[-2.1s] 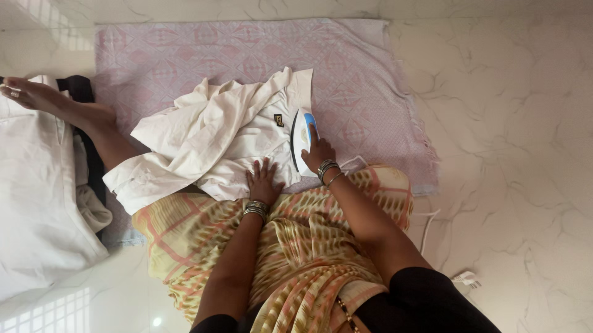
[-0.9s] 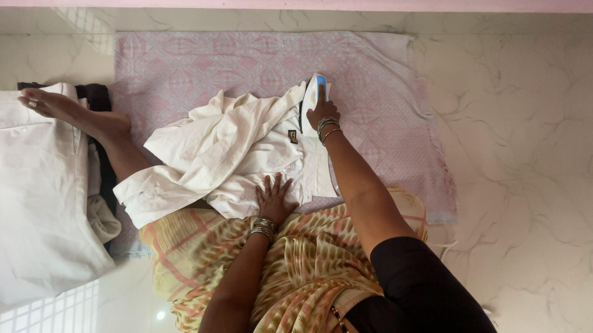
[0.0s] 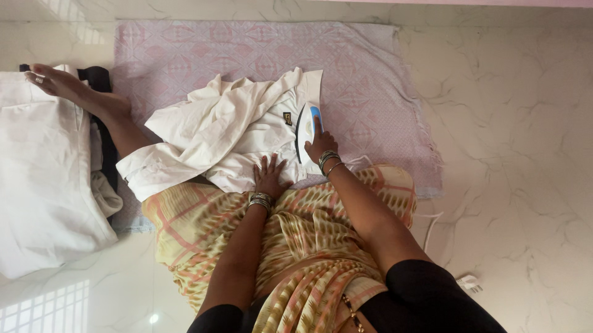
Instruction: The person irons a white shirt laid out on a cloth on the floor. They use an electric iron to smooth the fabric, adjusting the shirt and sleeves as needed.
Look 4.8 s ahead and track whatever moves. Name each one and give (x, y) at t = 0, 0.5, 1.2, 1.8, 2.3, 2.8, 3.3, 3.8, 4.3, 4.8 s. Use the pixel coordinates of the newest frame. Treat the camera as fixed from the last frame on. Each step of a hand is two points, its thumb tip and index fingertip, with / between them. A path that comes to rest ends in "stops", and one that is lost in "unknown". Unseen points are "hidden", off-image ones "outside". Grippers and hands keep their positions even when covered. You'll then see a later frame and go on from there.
white and blue electric iron: (309, 136) (311, 150) (308, 122) (306, 97) (306, 98) (308, 124) (309, 144) (309, 136) (306, 109) (306, 90)
right hand: (306, 144)/(318, 115) (309, 163)/(321, 134) (305, 135)/(317, 106) (301, 106)/(315, 78) (300, 107)/(314, 80) (304, 135)/(317, 106) (307, 155)/(325, 137) (309, 143)/(323, 131) (305, 116)/(320, 106) (304, 95)/(318, 87)

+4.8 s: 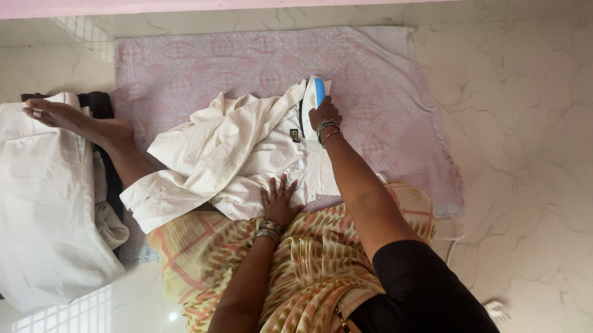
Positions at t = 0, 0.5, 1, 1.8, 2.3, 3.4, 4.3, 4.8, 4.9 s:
white and blue electric iron: (314, 105) (317, 107) (326, 135) (330, 167) (327, 158) (318, 109) (327, 144) (330, 169) (330, 174)
right hand: (312, 110)/(327, 101) (316, 111)/(330, 103) (325, 139)/(341, 130) (330, 174)/(347, 163) (327, 162)/(345, 150) (318, 113)/(335, 100) (328, 151)/(346, 138) (330, 176)/(347, 165) (330, 181)/(347, 169)

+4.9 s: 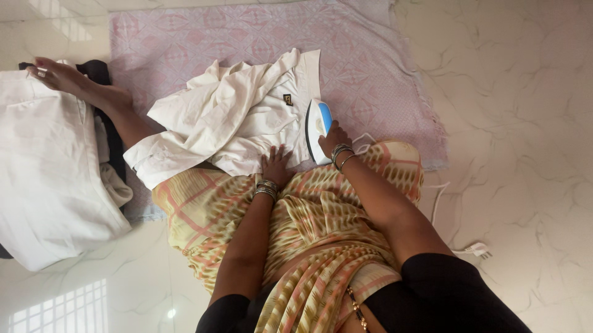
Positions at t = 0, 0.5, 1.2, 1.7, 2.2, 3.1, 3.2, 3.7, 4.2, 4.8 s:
white and blue electric iron: (320, 130) (329, 134) (389, 67) (418, 71) (417, 91) (437, 89) stops
white long-sleeved shirt: (237, 117) (237, 117) (237, 117) (237, 117) (237, 117) (237, 117) (237, 117) (238, 121) (242, 128) (283, 156)
left hand: (295, 172)/(290, 151) (295, 171)/(291, 152) (293, 174)/(292, 155) (290, 174)/(290, 156) (293, 174)/(290, 158) (310, 158)/(311, 156) (310, 157)/(311, 154) (312, 160)/(310, 150) (314, 146)/(317, 130) (389, 214)/(394, 215)
right hand: (320, 137)/(335, 126) (322, 133)/(334, 127) (359, 99)/(368, 83) (379, 111)/(382, 99) (377, 121)/(380, 110) (379, 131)/(382, 129) (359, 138)/(361, 130) (314, 158)/(320, 148) (325, 119)/(311, 132) (319, 134)/(312, 126)

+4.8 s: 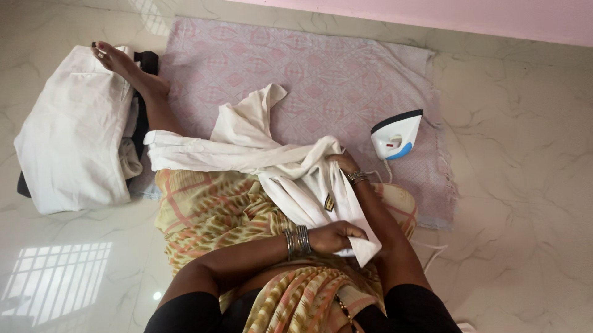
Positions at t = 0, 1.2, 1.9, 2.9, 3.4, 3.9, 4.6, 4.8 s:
white long-sleeved shirt: (283, 166) (253, 39) (284, 96) (285, 96) (290, 96) (295, 105) (283, 116) (281, 113)
left hand: (361, 246)/(367, 249) (115, 0)/outside (243, 174)/(249, 165) (238, 162)/(242, 158) (275, 171)/(281, 161) (253, 130)/(268, 131) (149, 51)/(124, 45) (168, 77)/(143, 67)
right hand: (323, 156)/(319, 147) outside (376, 124)/(390, 118) (351, 152)/(346, 147) (298, 173)/(294, 146) (312, 176)/(306, 174) (318, 206)/(311, 197) (290, 199)/(281, 188)

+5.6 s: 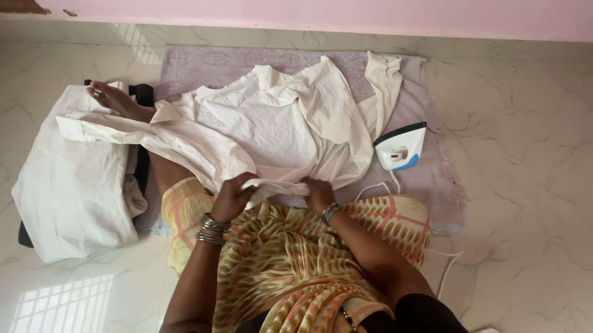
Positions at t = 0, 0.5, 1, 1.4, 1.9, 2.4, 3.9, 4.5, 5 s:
white long-sleeved shirt: (271, 131) (267, 137) (264, 139) (260, 122) (252, 93) (261, 135) (275, 122) (277, 115) (272, 120)
left hand: (253, 186)/(256, 177) (207, 195)/(208, 192) (203, 136)/(198, 121) unknown
right hand: (303, 194)/(301, 180) (338, 186)/(335, 178) (342, 122)/(336, 115) unknown

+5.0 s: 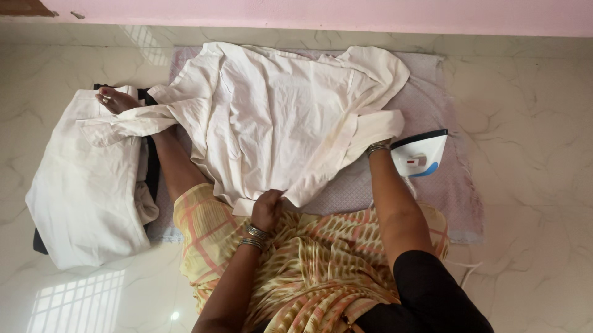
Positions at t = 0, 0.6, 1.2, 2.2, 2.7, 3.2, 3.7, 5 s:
white and blue electric iron: (419, 154) (419, 154) (419, 154) (419, 154) (419, 154) (419, 154) (424, 156) (319, 169)
white long-sleeved shirt: (283, 122) (284, 130) (284, 132) (286, 129) (288, 129) (290, 131) (291, 132) (286, 132)
left hand: (283, 198)/(283, 192) (309, 226)/(313, 217) (254, 175)/(225, 171) (226, 189)/(222, 189) (273, 194)/(271, 183) (295, 229)/(298, 222) (325, 219)/(329, 207) (321, 236)/(321, 224)
right hand: (371, 115)/(378, 110) (435, 84)/(461, 65) (316, 229)/(307, 204) (326, 196)/(340, 179) (332, 201)/(330, 170) (351, 195)/(361, 160) (414, 166)/(444, 158) (319, 158)/(331, 141)

